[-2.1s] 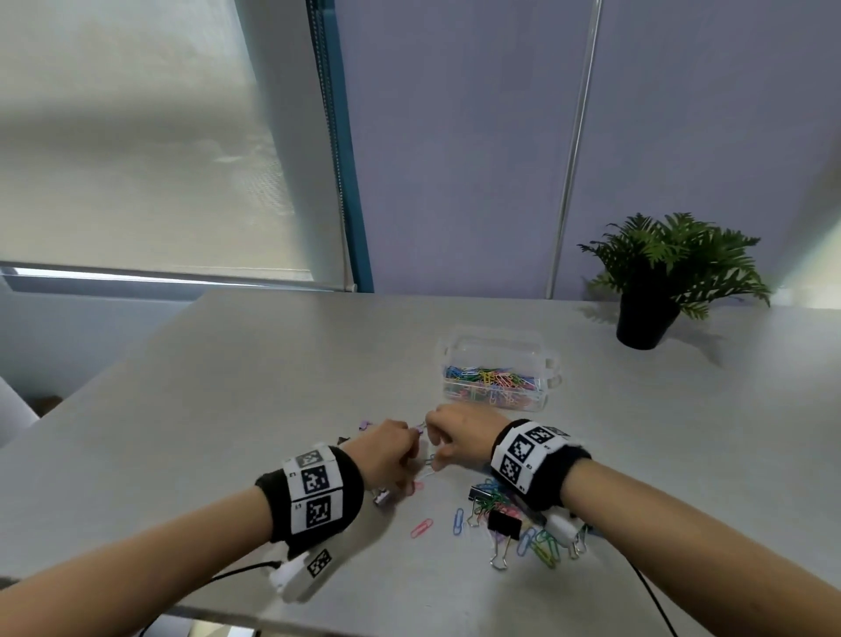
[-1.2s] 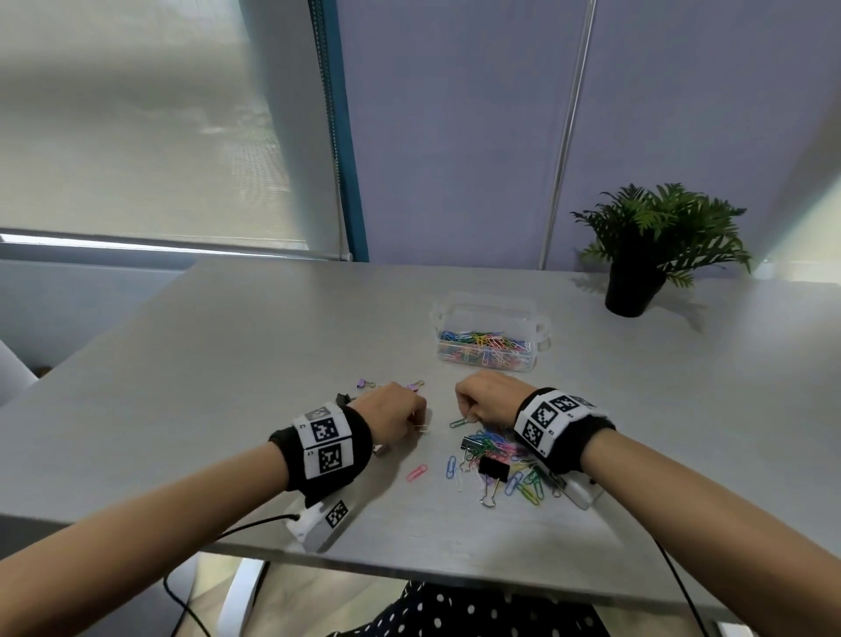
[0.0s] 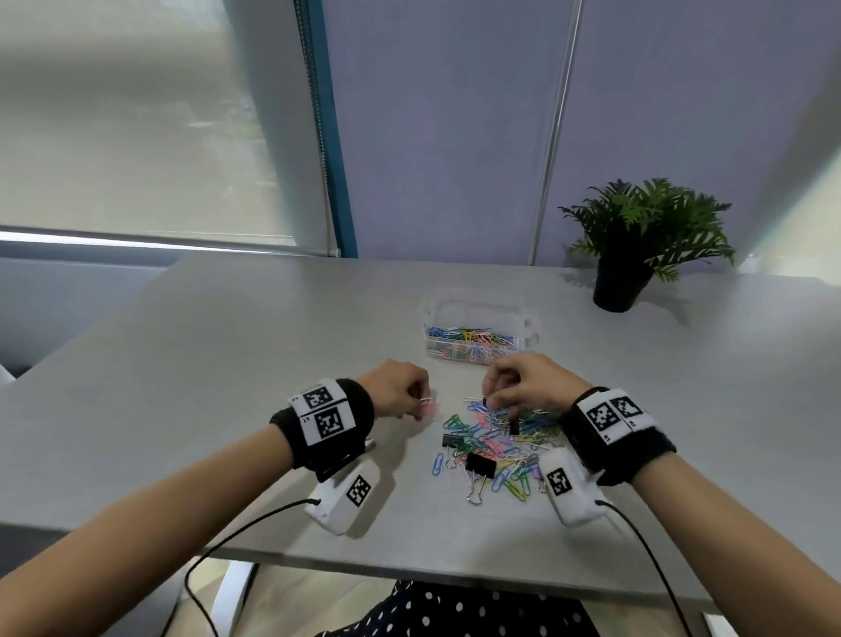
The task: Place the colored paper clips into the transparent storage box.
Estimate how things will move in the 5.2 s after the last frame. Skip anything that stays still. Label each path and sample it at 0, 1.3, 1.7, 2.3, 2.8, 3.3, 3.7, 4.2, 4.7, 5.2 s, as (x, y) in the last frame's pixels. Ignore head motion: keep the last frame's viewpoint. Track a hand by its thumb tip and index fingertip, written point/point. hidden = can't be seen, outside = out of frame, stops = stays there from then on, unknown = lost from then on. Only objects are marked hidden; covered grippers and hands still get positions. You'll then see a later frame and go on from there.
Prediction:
bunch of pink and blue paper clips: hidden hidden (471, 399) (455, 370) (453, 317) (449, 315) hidden hidden hidden hidden
small bunch of blue paper clips: hidden hidden hidden (479, 415) (480, 415) (502, 309) (493, 334) hidden hidden hidden
small bunch of colored paper clips: hidden hidden hidden hidden hidden hidden hidden hidden (456, 421) (443, 352)
small bunch of pastel paper clips: hidden hidden hidden hidden hidden hidden hidden hidden (474, 431) (487, 387)
left hand: (419, 404)/(423, 403) (481, 427)/(476, 398) (464, 408)/(467, 395) (448, 369)/(450, 372) (444, 316)/(445, 316) (442, 319)/(452, 320) (430, 381)/(439, 378) (446, 428)/(463, 403) (449, 425)/(453, 410) (445, 364)/(447, 360)
right hand: (489, 403)/(487, 395) (491, 443)/(480, 393) (490, 401)/(491, 397) (486, 402)/(482, 405) (482, 415)/(482, 408) (509, 314)/(510, 309) (500, 335)/(491, 330) (490, 458)/(473, 421) (491, 426)/(481, 429) (489, 404)/(494, 390)

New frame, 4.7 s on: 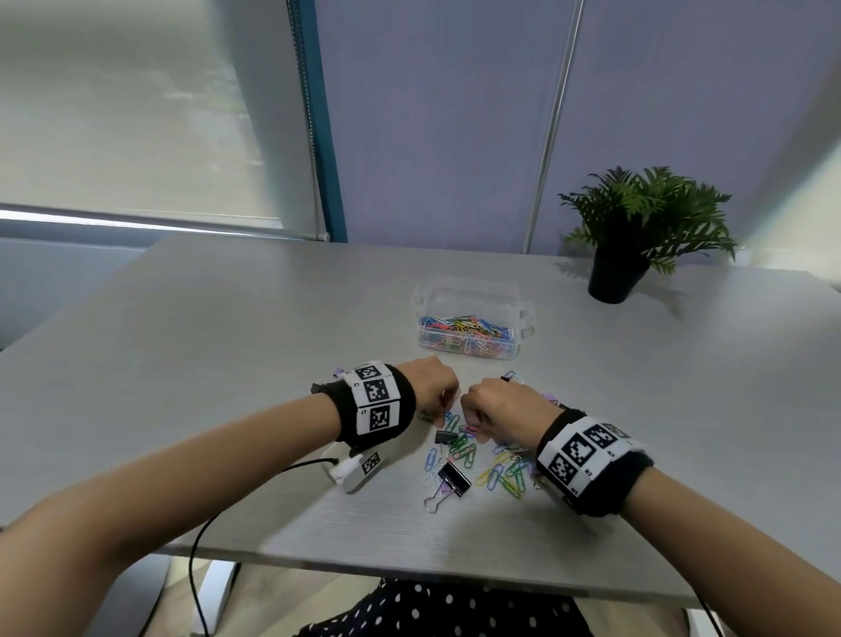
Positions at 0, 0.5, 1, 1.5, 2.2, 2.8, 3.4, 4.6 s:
small bunch of colored paper clips: (449, 415) (437, 344) (449, 296) hidden hidden hidden hidden hidden
small bunch of pastel paper clips: (468, 426) (483, 381) (499, 298) hidden hidden hidden hidden hidden
bunch of green paper clips: hidden hidden hidden hidden hidden (451, 417) (442, 303) hidden
small bunch of mixed paper clips: hidden hidden hidden hidden hidden (482, 404) (483, 304) hidden
left hand: (442, 419)/(445, 403) (438, 357)/(441, 353) (447, 304)/(453, 302) (412, 391)/(431, 375) (430, 418)/(442, 407) (433, 423)/(441, 412) (435, 305)/(443, 304) (331, 386)/(338, 378)
right hand: (485, 420)/(475, 424) (484, 398)/(489, 385) (497, 312)/(501, 307) (482, 381)/(472, 365) (480, 427)/(471, 434) (489, 407)/(489, 401) (493, 312)/(489, 309) (393, 395)/(370, 387)

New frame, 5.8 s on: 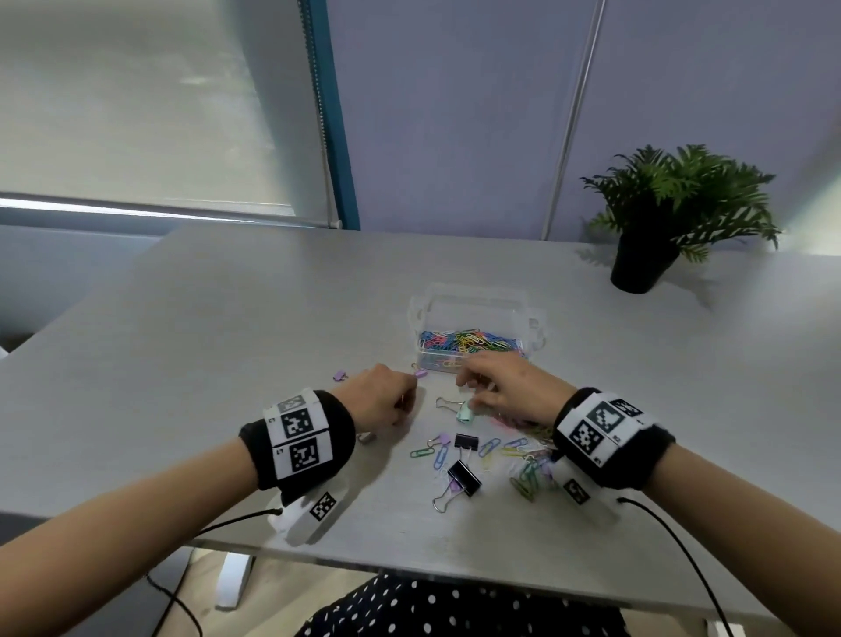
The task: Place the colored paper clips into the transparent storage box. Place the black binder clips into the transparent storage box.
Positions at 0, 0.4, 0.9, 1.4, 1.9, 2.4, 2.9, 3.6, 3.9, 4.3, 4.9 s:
green paper clip: (420, 452) (430, 461) hidden hidden hidden hidden (458, 311) hidden hidden hidden hidden
left hand: (403, 410)/(409, 404) (425, 451)/(428, 448) (438, 432)/(435, 424) (492, 442)/(494, 430) (492, 436)/(495, 418) (493, 420)/(499, 410) (445, 318)/(460, 318) (517, 435)/(522, 420) (518, 389)/(512, 385) (521, 397)/(514, 376) (496, 325)/(503, 321)
right hand: (465, 401)/(459, 385) (553, 469)/(550, 442) (528, 437)/(523, 438) (558, 417)/(574, 418) (551, 420)/(562, 420) (566, 409)/(570, 408) (506, 318)/(489, 323) (559, 396)/(547, 378) (552, 384)/(540, 376) (547, 375)/(548, 371) (553, 356)/(545, 355)

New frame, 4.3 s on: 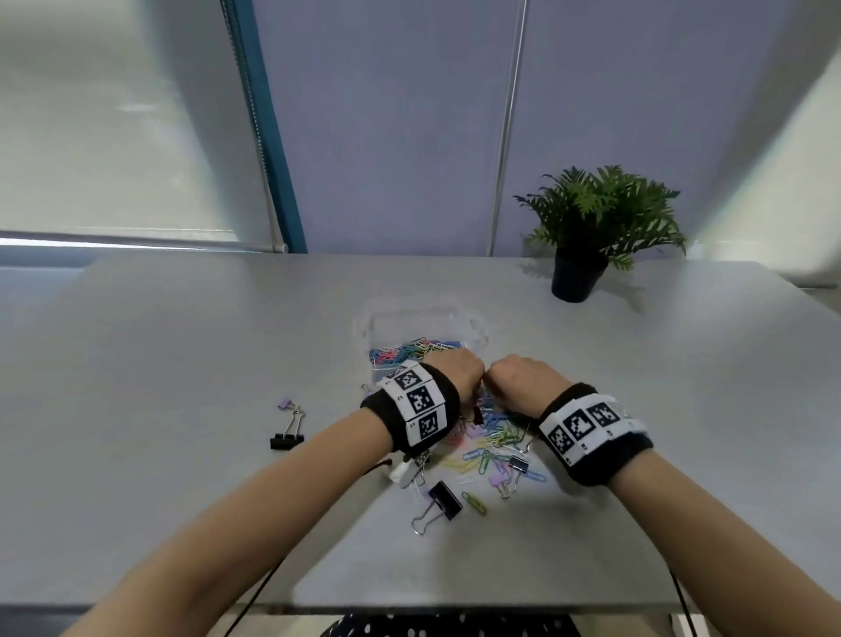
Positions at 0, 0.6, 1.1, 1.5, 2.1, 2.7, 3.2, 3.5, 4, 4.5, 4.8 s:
bunch of pink and purple paper clips: hidden (450, 333) (411, 296) hidden hidden hidden hidden hidden hidden hidden hidden
bunch of blue and green paper clips: hidden (480, 378) (482, 331) (488, 301) (431, 319) hidden hidden hidden hidden hidden hidden
bunch of pink paper clips: hidden hidden hidden hidden hidden hidden hidden hidden (449, 400) (419, 326) (420, 334)
small bunch of colored paper clips: hidden hidden hidden hidden hidden hidden hidden hidden (491, 389) (454, 323) (464, 330)
left hand: (472, 410)/(465, 390) (441, 340)/(448, 335) (408, 305)/(411, 301) (395, 309)/(396, 297) (386, 336)/(372, 287) (458, 391)/(464, 390) (460, 462)/(460, 421) (459, 458)/(461, 432) (441, 396)/(449, 396) (419, 317)/(427, 319) (418, 318)/(431, 322)
right hand: (495, 386)/(497, 382) (499, 366)/(491, 366) (487, 330)/(496, 325) (495, 301)/(504, 295) (438, 313)/(438, 308) (482, 375)/(480, 373) (503, 424)/(492, 412) (501, 409)/(492, 413) (499, 397)/(507, 387) (459, 327)/(457, 322) (472, 328)/(463, 329)

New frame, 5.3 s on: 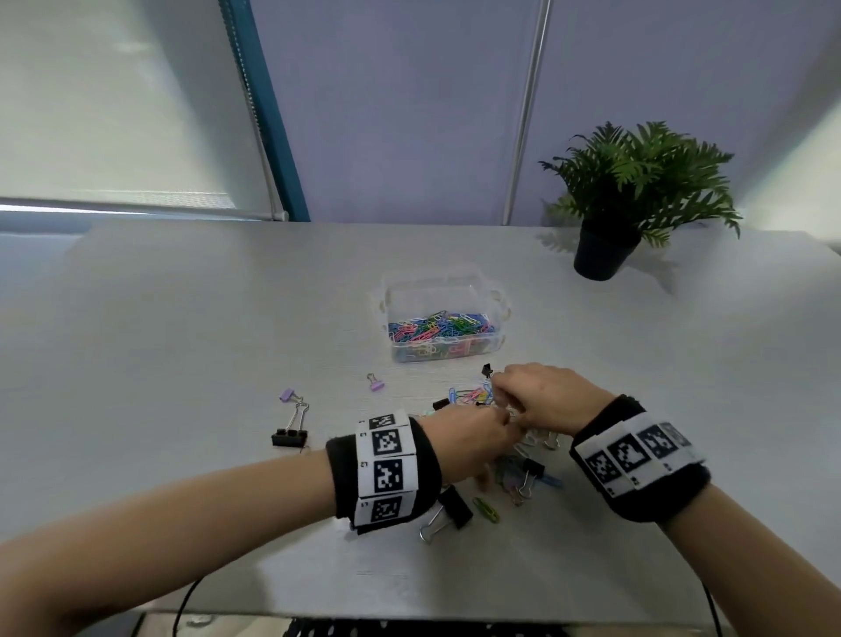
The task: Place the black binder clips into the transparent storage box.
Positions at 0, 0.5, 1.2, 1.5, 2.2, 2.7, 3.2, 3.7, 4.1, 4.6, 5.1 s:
small bunch of pale paper clips: hidden (496, 403) (495, 307) (459, 277) hidden hidden hidden hidden hidden hidden hidden
bunch of multicolored paper clips: hidden hidden (513, 467) (471, 382) (433, 320) hidden hidden hidden hidden hidden hidden
bunch of pink paper clips: hidden hidden hidden hidden hidden hidden (467, 391) (464, 376) (443, 310) (478, 326) hidden
small bunch of yellow and white paper clips: hidden hidden hidden hidden hidden hidden (511, 398) (515, 381) (500, 316) (507, 331) hidden
left hand: (486, 467)/(516, 426) (478, 443)/(481, 440) (504, 451)/(507, 450) (478, 396)/(473, 388) (423, 313)/(433, 308) (476, 406)/(471, 381) (459, 401)/(459, 391) (450, 377)/(459, 379) (442, 317)/(444, 315) (458, 325)/(469, 326) (487, 424)/(489, 384)
right hand: (512, 415)/(502, 403) (506, 410)/(512, 406) (499, 321)/(497, 309) (465, 287)/(461, 280) (526, 342)/(520, 339) (514, 412)/(501, 368) (511, 410)/(513, 390) (523, 382)/(518, 378) (504, 323)/(497, 319) (512, 340)/(501, 336) (531, 427)/(520, 384)

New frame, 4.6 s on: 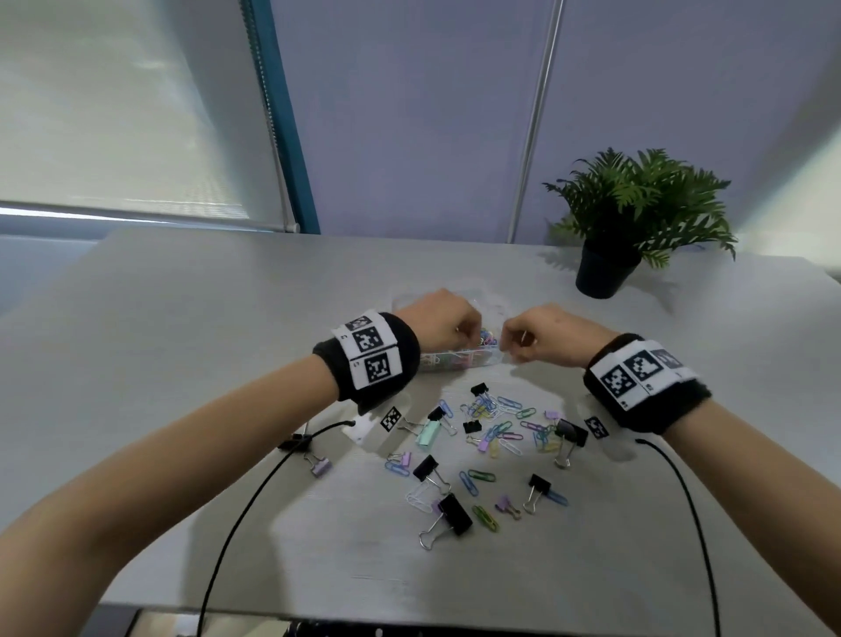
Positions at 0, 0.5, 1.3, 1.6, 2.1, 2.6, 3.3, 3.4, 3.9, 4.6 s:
bunch of yellow paper clips: hidden hidden (476, 403) (460, 376) (421, 319) hidden hidden hidden hidden hidden
small bunch of pastel paper clips: hidden hidden (517, 413) (519, 426) (491, 322) hidden hidden hidden hidden hidden
small bunch of white and purple paper clips: hidden hidden hidden hidden hidden hidden (512, 419) (516, 422) (534, 390) (471, 327)
left hand: (462, 336)/(473, 338) (488, 435)/(490, 395) (481, 391)/(485, 397) (476, 372)/(476, 368) (425, 313)/(422, 313) (468, 410)/(490, 413) (475, 422)/(500, 393) (485, 414)/(505, 394) (490, 429)/(499, 411) (430, 324)/(437, 324)
right hand: (515, 352)/(503, 348) (532, 439)/(522, 396) (523, 415)/(512, 406) (529, 413)/(516, 420) (485, 325)/(478, 318) (500, 412)/(502, 389) (518, 425)/(519, 419) (523, 433)/(528, 424) (540, 396)/(542, 390) (468, 330)/(460, 327)

